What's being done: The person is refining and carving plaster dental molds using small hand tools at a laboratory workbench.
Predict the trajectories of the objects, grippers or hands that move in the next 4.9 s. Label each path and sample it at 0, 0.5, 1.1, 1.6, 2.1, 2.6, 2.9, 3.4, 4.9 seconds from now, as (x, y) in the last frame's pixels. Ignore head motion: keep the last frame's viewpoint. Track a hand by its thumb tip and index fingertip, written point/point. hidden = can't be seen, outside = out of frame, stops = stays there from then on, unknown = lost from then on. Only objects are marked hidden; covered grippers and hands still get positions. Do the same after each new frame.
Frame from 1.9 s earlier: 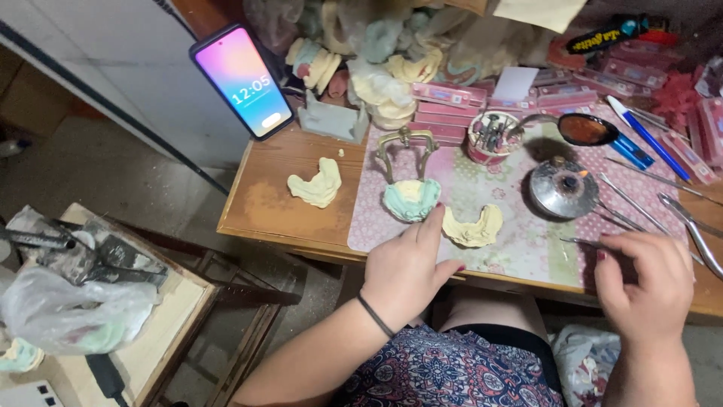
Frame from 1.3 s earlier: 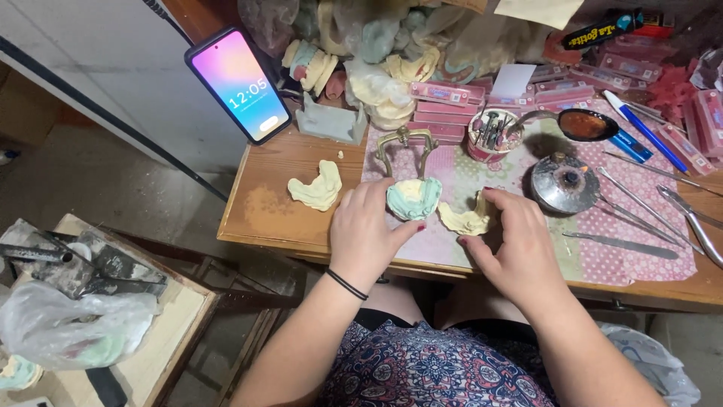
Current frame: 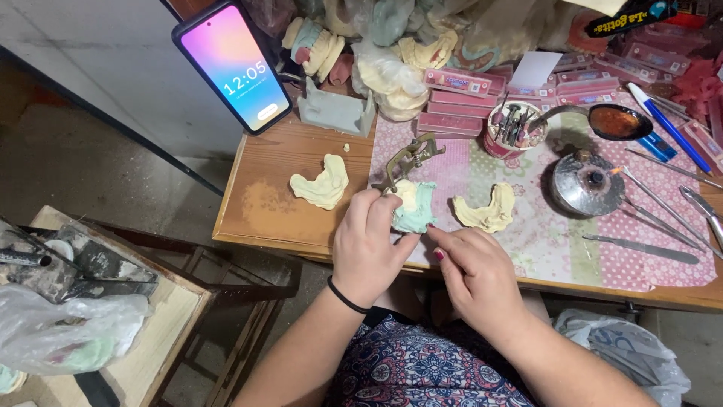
brass articulator with green dental cast: (412, 191) (405, 185) (403, 175) stops
clear plastic bag holding a green cast: (68, 330) (68, 330) (68, 330) (68, 330) (41, 328) (57, 362) (53, 380) (64, 354) (151, 344)
pink partial denture: hidden hidden hidden hidden hidden (31, 379) (31, 379) (74, 365) (458, 257)
left hand: (413, 235)/(395, 202) (413, 226)/(386, 190) (329, 254)/(323, 222) (263, 381)/(234, 338) (94, 350)/(46, 324) (119, 398)/outside outside (70, 367)/(43, 366) (444, 278)/(446, 268)
right hand: (443, 253)/(429, 231) (462, 257)/(477, 267) (370, 325)/(363, 323) (287, 361)/(283, 354) outside/(212, 405) (160, 360)/(148, 356) (120, 366)/(156, 331) (149, 342)/(88, 328) (487, 258)/(498, 232)

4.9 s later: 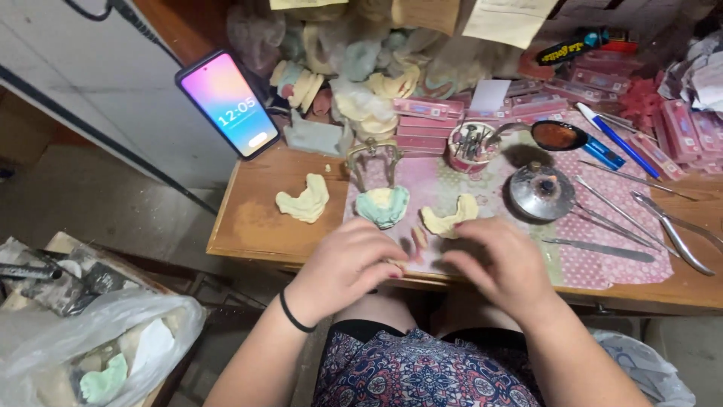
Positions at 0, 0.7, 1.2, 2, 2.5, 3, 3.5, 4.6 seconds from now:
yellow plaster dental cast: (450, 218) (452, 221) (461, 226) (450, 245) (455, 255) (465, 243) (469, 230) (464, 235)
pink partial denture: (415, 249) (423, 228) (459, 217) (462, 229) (463, 240) (474, 233) stops
left hand: (403, 268)/(407, 260) (401, 242)/(406, 232) (440, 229)/(443, 221) (447, 253)/(456, 230) (450, 257)/(456, 237) (447, 239)/(463, 238) (449, 247)/(472, 238) (455, 242)/(457, 219)
right hand: (448, 253)/(455, 228) (445, 242)/(475, 188) (438, 256)/(488, 187) (445, 270)/(475, 206) (465, 253)/(472, 232) (461, 286)/(476, 191) (482, 240)/(479, 212) (483, 247)/(481, 222)

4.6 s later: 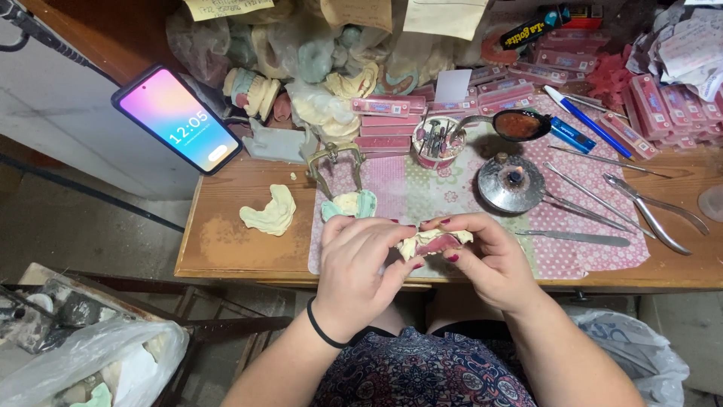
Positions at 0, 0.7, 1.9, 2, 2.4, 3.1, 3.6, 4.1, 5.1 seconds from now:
yellow plaster dental cast: (432, 240) (421, 234) (389, 239) (394, 241) (394, 243) (398, 242) (406, 244) (406, 238) (411, 244)
flat metal carving knife: (574, 236) (574, 236) (558, 233) (558, 234) (564, 237) (528, 230) (465, 255) (446, 248) (431, 248)
pink partial denture: (436, 245) (427, 247) (442, 222) stops
left hand: (416, 252)/(414, 229) (419, 261)/(407, 190) (393, 259)/(383, 207) (402, 264)/(388, 206) (404, 274)/(383, 191) (407, 271)/(388, 195) (406, 262)/(390, 220) (405, 261)/(391, 212) (405, 259)/(409, 213)
right hand: (448, 252)/(445, 227) (445, 244)/(435, 243) (593, 243)/(573, 220) (591, 249)/(573, 231) (598, 257)/(583, 240) (533, 248)/(526, 224) (483, 265)/(467, 252) (458, 261)/(451, 241) (445, 247)/(454, 254)

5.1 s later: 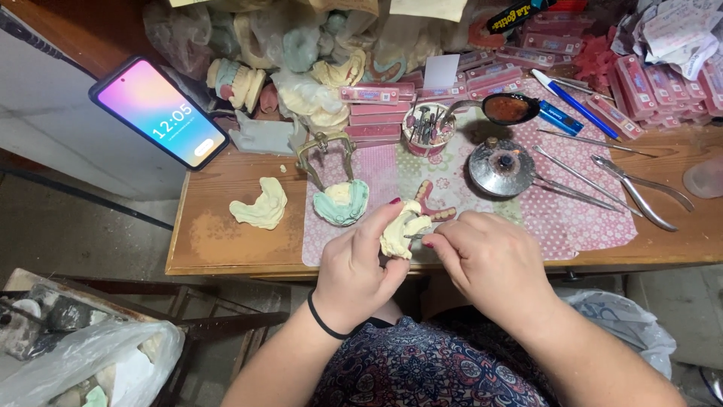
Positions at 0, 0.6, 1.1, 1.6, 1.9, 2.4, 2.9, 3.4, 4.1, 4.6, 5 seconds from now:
yellow plaster dental cast: (400, 232) (401, 227) (407, 236) (416, 238) (415, 231) (414, 234) (412, 236) (409, 234) (414, 240) (416, 247) (417, 248)
flat metal carving knife: (420, 235) (424, 235) (439, 237) (447, 236) (456, 239) (465, 235) (438, 250) (436, 248) (442, 237) (446, 247) (443, 253)
left hand: (394, 247)/(397, 201) (393, 250)/(396, 195) (404, 263)/(415, 190) (415, 260)/(428, 185) (413, 255)/(421, 183) (412, 261)/(415, 202) (405, 257)/(415, 204) (403, 259)/(410, 204) (406, 260)/(420, 205) (414, 269)/(427, 203) (414, 266)/(428, 203)
right hand: (434, 234)/(443, 241) (435, 234)/(442, 239) (441, 263)/(447, 244) (438, 296)/(461, 246) (467, 251)/(469, 242) (480, 245)/(480, 234) (456, 258)/(456, 251) (453, 255)/(459, 253) (456, 243)/(456, 236) (442, 294)/(463, 257) (437, 293)/(471, 259)

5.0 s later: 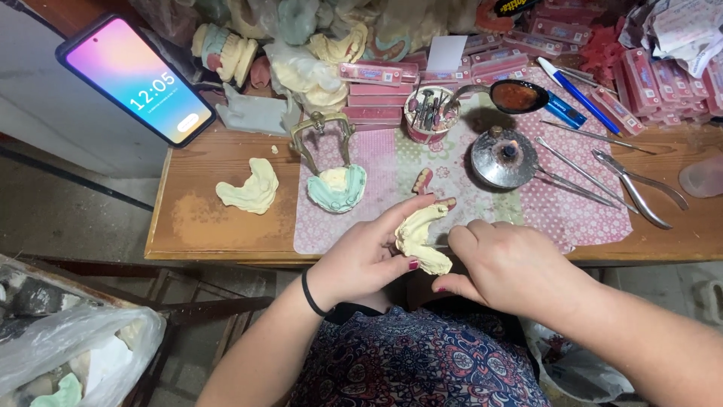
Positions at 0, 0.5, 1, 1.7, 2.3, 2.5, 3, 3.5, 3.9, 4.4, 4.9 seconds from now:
right hand: (434, 286)/(469, 252) (432, 275)/(463, 251) stops

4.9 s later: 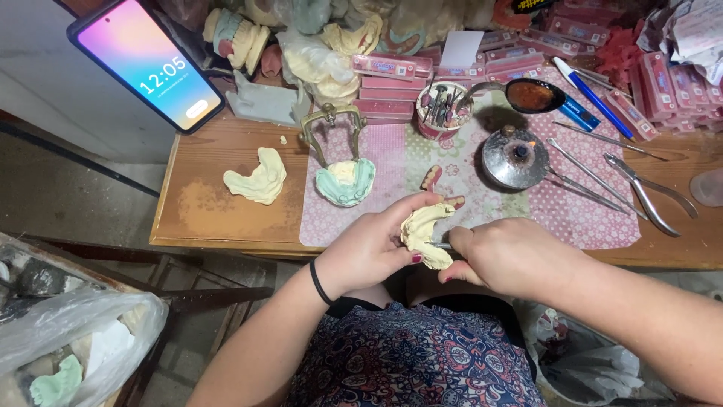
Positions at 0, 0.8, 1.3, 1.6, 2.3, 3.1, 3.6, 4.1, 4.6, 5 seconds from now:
yellow plaster dental cast: (420, 235) (421, 236) (420, 233) (420, 233) (422, 235) (420, 234) (420, 236) (419, 234) (422, 237) (531, 257)
flat metal carving knife: (442, 245) (446, 241) (443, 239) (443, 242) (445, 244) (445, 243) (442, 238) (441, 242) (444, 246) (540, 265)
left hand: (414, 252)/(434, 193) (414, 248)/(436, 190) (418, 249)/(433, 189) (417, 247)/(431, 188) (417, 250)/(434, 191) (415, 250)/(431, 191) (416, 251)/(432, 192) (416, 250)/(431, 189) (418, 253)/(436, 194) (520, 275)/(553, 217)
right hand: (443, 276)/(470, 252) (443, 277)/(472, 246) (439, 276)/(473, 245) (442, 272)/(472, 246) (444, 277)/(474, 251) (443, 274)/(473, 248) (438, 275)/(469, 240) (440, 274)/(471, 245) (445, 280)/(473, 251) (533, 300)/(564, 267)

